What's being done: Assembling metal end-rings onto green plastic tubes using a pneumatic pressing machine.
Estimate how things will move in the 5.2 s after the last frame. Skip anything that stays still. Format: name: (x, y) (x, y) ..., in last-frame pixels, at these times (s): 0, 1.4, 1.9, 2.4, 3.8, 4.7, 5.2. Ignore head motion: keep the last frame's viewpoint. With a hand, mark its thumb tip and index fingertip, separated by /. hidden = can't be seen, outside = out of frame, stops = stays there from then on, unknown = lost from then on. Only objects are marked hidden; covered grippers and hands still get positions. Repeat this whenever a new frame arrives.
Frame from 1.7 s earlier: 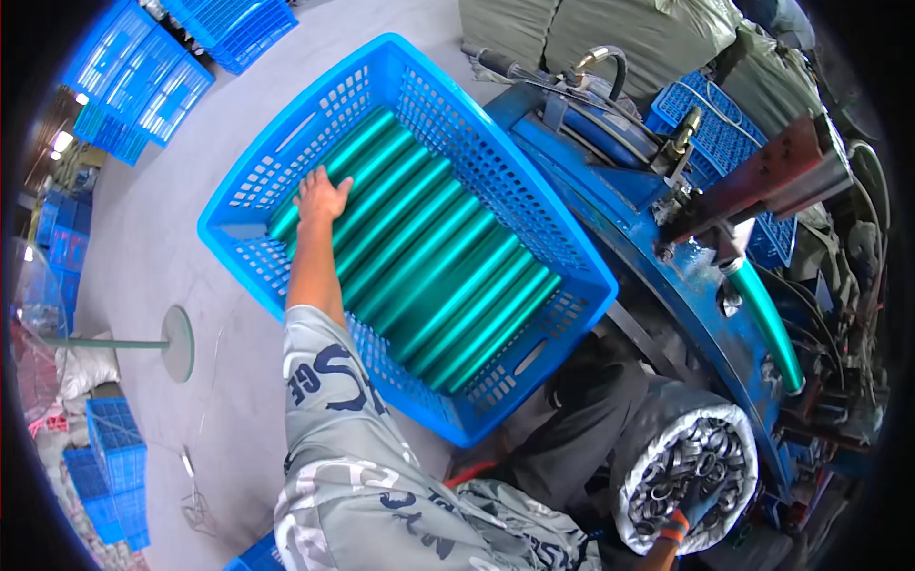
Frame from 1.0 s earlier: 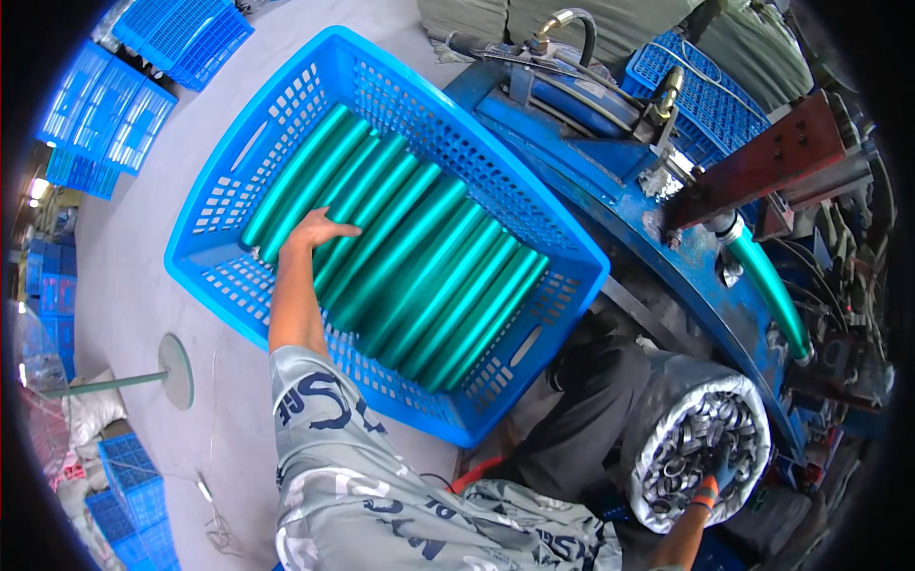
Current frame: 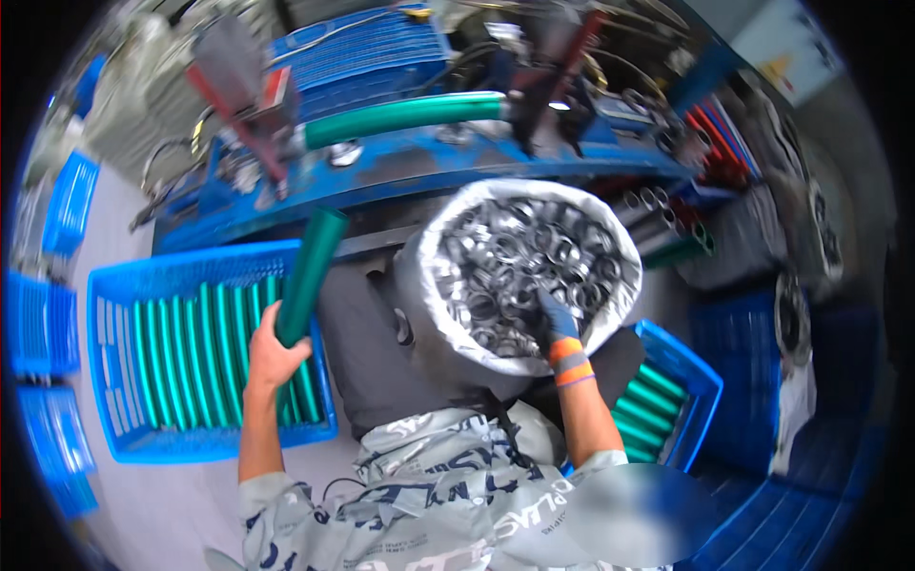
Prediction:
green tube with metal end-rings: (403, 113) (403, 113) (403, 113) (403, 113) (368, 107) (702, 295) (688, 294)
green tube: (309, 278) (461, 313) (427, 333) (402, 337) (290, 256) (402, 112) (401, 108)
metal end-ring: hidden (606, 293) (289, 391) (234, 384) (168, 297) (296, 128) (293, 130)
metal end-ring: hidden (589, 307) (560, 318) (554, 324) (375, 191) (515, 92) (513, 88)
left hand: (309, 342)/(288, 309) (408, 362)/(400, 307) (343, 328)/(364, 300) (346, 331)/(353, 306) (255, 287)/(275, 269) (399, 103)/(404, 117) (399, 100)/(405, 115)
right hand: (536, 300)/(526, 290) (598, 318)/(572, 284) (540, 349)/(549, 278) (532, 352)/(540, 281) (441, 130)/(444, 87) (652, 342)/(659, 313) (657, 342)/(655, 320)

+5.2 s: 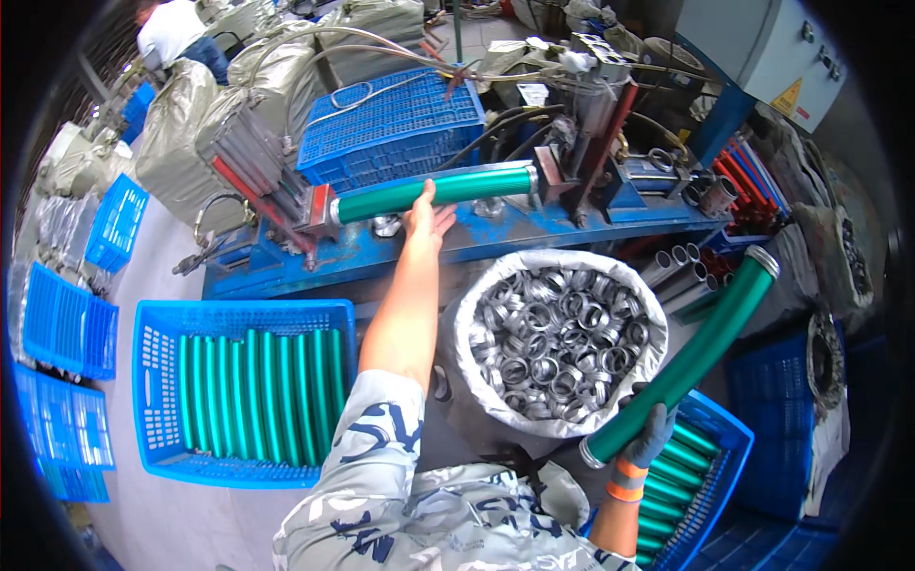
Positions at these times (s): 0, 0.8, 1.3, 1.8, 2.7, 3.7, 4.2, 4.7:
green tube with metal end-rings: (692, 363) outside (604, 561) (603, 561) hidden hidden hidden hidden
green tube: (433, 190) (441, 169) (435, 187) stops
green tube: hidden hidden hidden hidden (310, 385) (435, 349) (434, 398) (418, 355)
metal end-ring: hidden hidden hidden hidden hidden (537, 373) (540, 386) (472, 304)
left hand: (432, 181)/(437, 192) (430, 177)/(436, 189) (399, 271)/(394, 263) (397, 295)/(393, 285) (325, 407)/(304, 409) (389, 390)/(386, 351) (395, 418)/(414, 382) (400, 412)/(392, 371)
right hand: (660, 409)/(661, 388) (604, 560)/(595, 569) (599, 551)/(599, 570) (601, 555)/outside (537, 370)/(552, 335) (539, 381)/(542, 366) (543, 405)/(547, 368) (539, 335)/(543, 307)

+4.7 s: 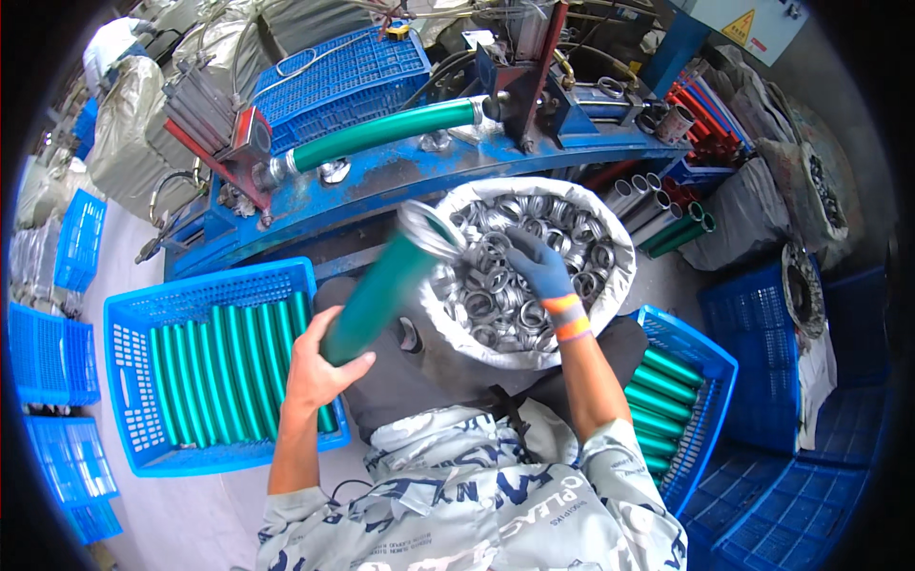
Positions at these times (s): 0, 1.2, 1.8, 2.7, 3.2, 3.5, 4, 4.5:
green tube: (379, 293) (356, 303) (302, 291) (342, 293) (366, 290) (336, 304) stops
metal end-ring: (430, 230) (222, 318) (188, 331) (234, 317) (232, 316) (192, 336) (214, 328) (213, 325)
metal end-ring: hidden (486, 288) (420, 250) (495, 258) (480, 271) (469, 272) (458, 272) (454, 269)
left hand: (367, 359)/(353, 315) (336, 308)/(347, 290) (279, 305)/(293, 281) (278, 310)/(301, 283) (291, 310)/(315, 284) (290, 319)/(307, 291) (305, 311)/(321, 289) (326, 302)/(335, 282)
right hand: (508, 262)/(508, 234) (487, 303)/(486, 264) (412, 272)/(415, 215) (538, 265)/(483, 227) (482, 295)/(482, 234) (470, 299)/(469, 242) (451, 289)/(461, 234) (449, 259)/(467, 221)

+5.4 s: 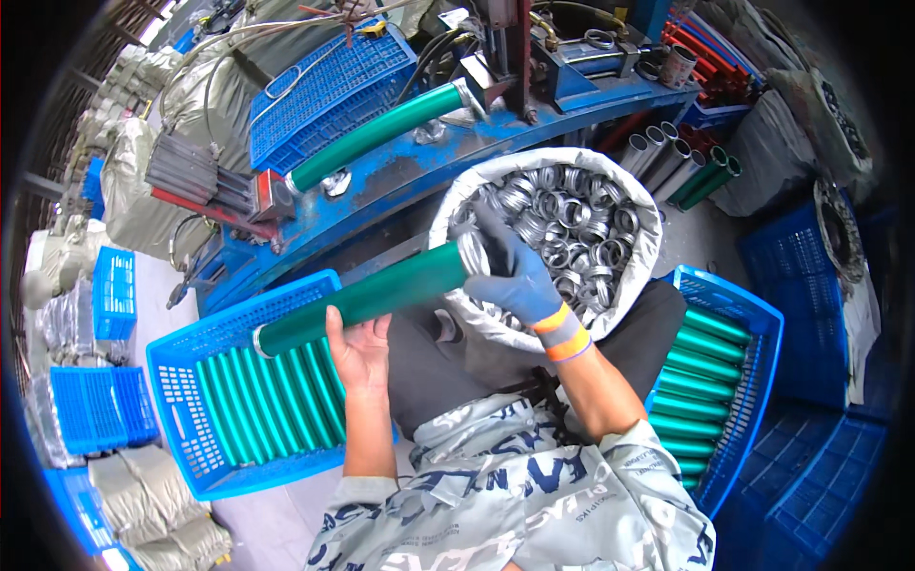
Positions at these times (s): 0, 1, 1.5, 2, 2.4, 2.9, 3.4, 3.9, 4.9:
green tube: (366, 298) (365, 307) (363, 306) (340, 291) (356, 258) (494, 198) (519, 174) (462, 191) (475, 242)
metal end-ring: (260, 341) (243, 343) (253, 349) (215, 328) hidden hidden hidden hidden hidden
metal end-ring: (473, 256) (478, 277) (470, 266) (487, 250) hidden hidden hidden hidden hidden
left hand: (331, 311)/(348, 291) (318, 325)/(330, 294) (325, 323)/(341, 300) (340, 298)/(347, 284) (405, 322)/(379, 287) (427, 338)/(407, 306) (371, 315)/(370, 305) (482, 387)/(485, 380) (483, 322)/(438, 314)
right hand: (466, 279)/(475, 216) (471, 316)/(466, 239) (464, 303)/(467, 233) (480, 270)/(477, 202) (471, 347)/(454, 295) (528, 323)/(531, 297) (516, 306)/(525, 277) (493, 304)/(504, 270) (527, 352)/(531, 318)

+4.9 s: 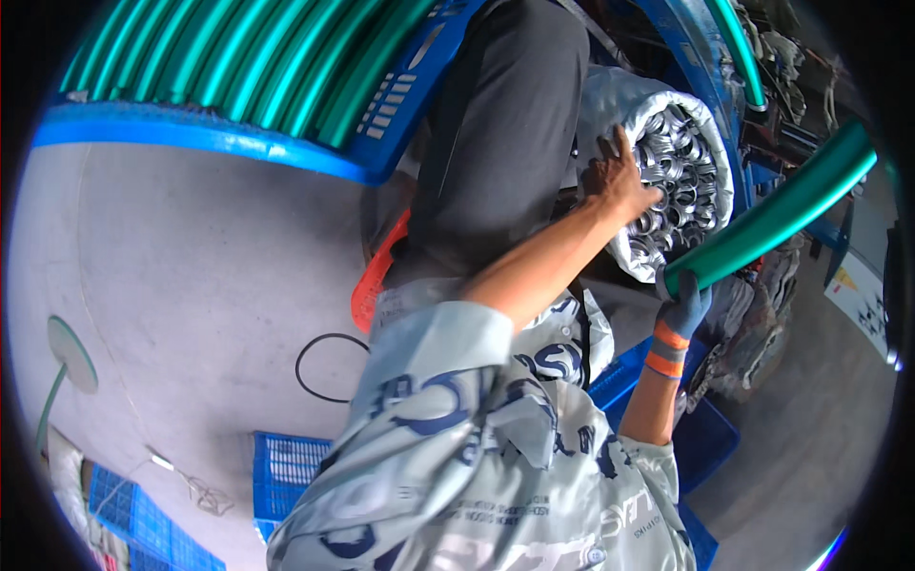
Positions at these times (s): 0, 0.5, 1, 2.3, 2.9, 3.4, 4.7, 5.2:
green tube: (775, 217) (770, 212) (745, 228) (631, 35) (662, 48) (660, 41) (840, 79) (755, 217)
metal end-ring: hidden hidden hidden hidden hidden hidden (766, 229) (759, 275)
metal end-ring: hidden hidden hidden (641, 128) (641, 129) (636, 109) (779, 177) (838, 193)
left hand: (650, 197)/(605, 130) (671, 180)/(667, 143) (660, 180)/(654, 139) outside/(627, 7) (694, 43)/(635, 31) (692, 30)/(639, 20) (806, 145)/(808, 80) (753, 217)/(774, 199)
right hand: (688, 272)/(695, 250) (697, 258)/(703, 234) (696, 261)/(695, 238) (522, 193)/(519, 181) (450, 70)/(442, 52) (425, 127)/(416, 111) (770, 253)/(770, 208) (757, 294)/(768, 249)

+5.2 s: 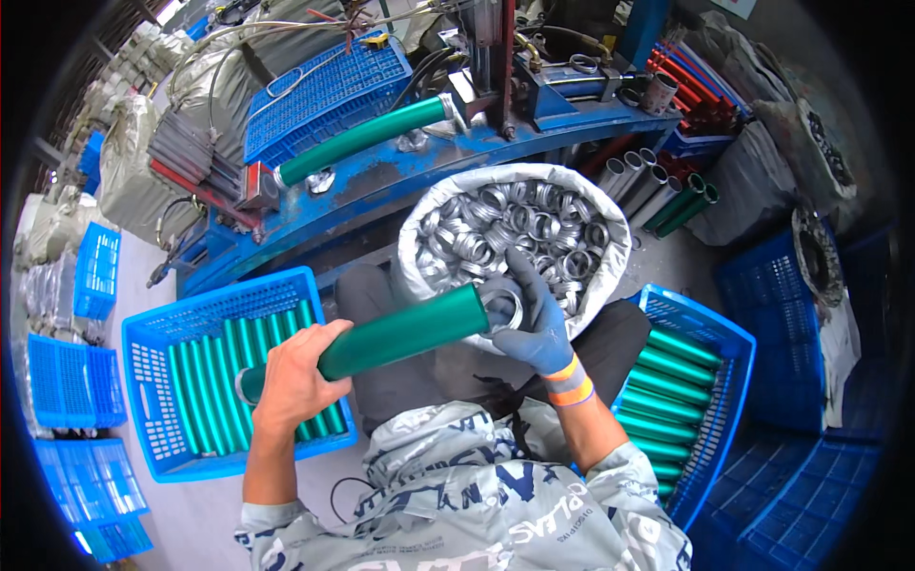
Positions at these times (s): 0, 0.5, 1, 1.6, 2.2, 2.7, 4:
green tube: (362, 137) (362, 137) (362, 137) (362, 137) (355, 143) (361, 80) (669, 270)
green tube: (372, 343) (362, 342) (357, 341) (354, 340) (227, 299) (301, 256) (365, 137)
metal end-ring: (279, 176) (279, 176) (279, 176) (279, 176) (275, 183) (266, 39) (731, 173)
metal end-ring: (448, 107) (448, 107) (448, 107) (448, 107) (432, 102) hidden (571, 360)
metal end-ring: (499, 310) (487, 306) (455, 296) (458, 292) (166, 249) (402, 221) (455, 106)
metal end-ring: (243, 385) (242, 372) (260, 382) (251, 381) (322, 364) (209, 294) (272, 182)
left hand: (343, 371)/(347, 327) (345, 363)/(355, 325) (351, 363)/(352, 322) (348, 361)/(350, 320) (263, 329)/(260, 296) (259, 273)/(283, 260) (350, 132)/(357, 138)
right hand: (494, 342)/(507, 253) (489, 331)/(487, 278) (436, 307)/(444, 245) (443, 296)/(447, 246) (377, 147)/(388, 103) (402, 126)/(418, 83) (638, 316)/(629, 286)

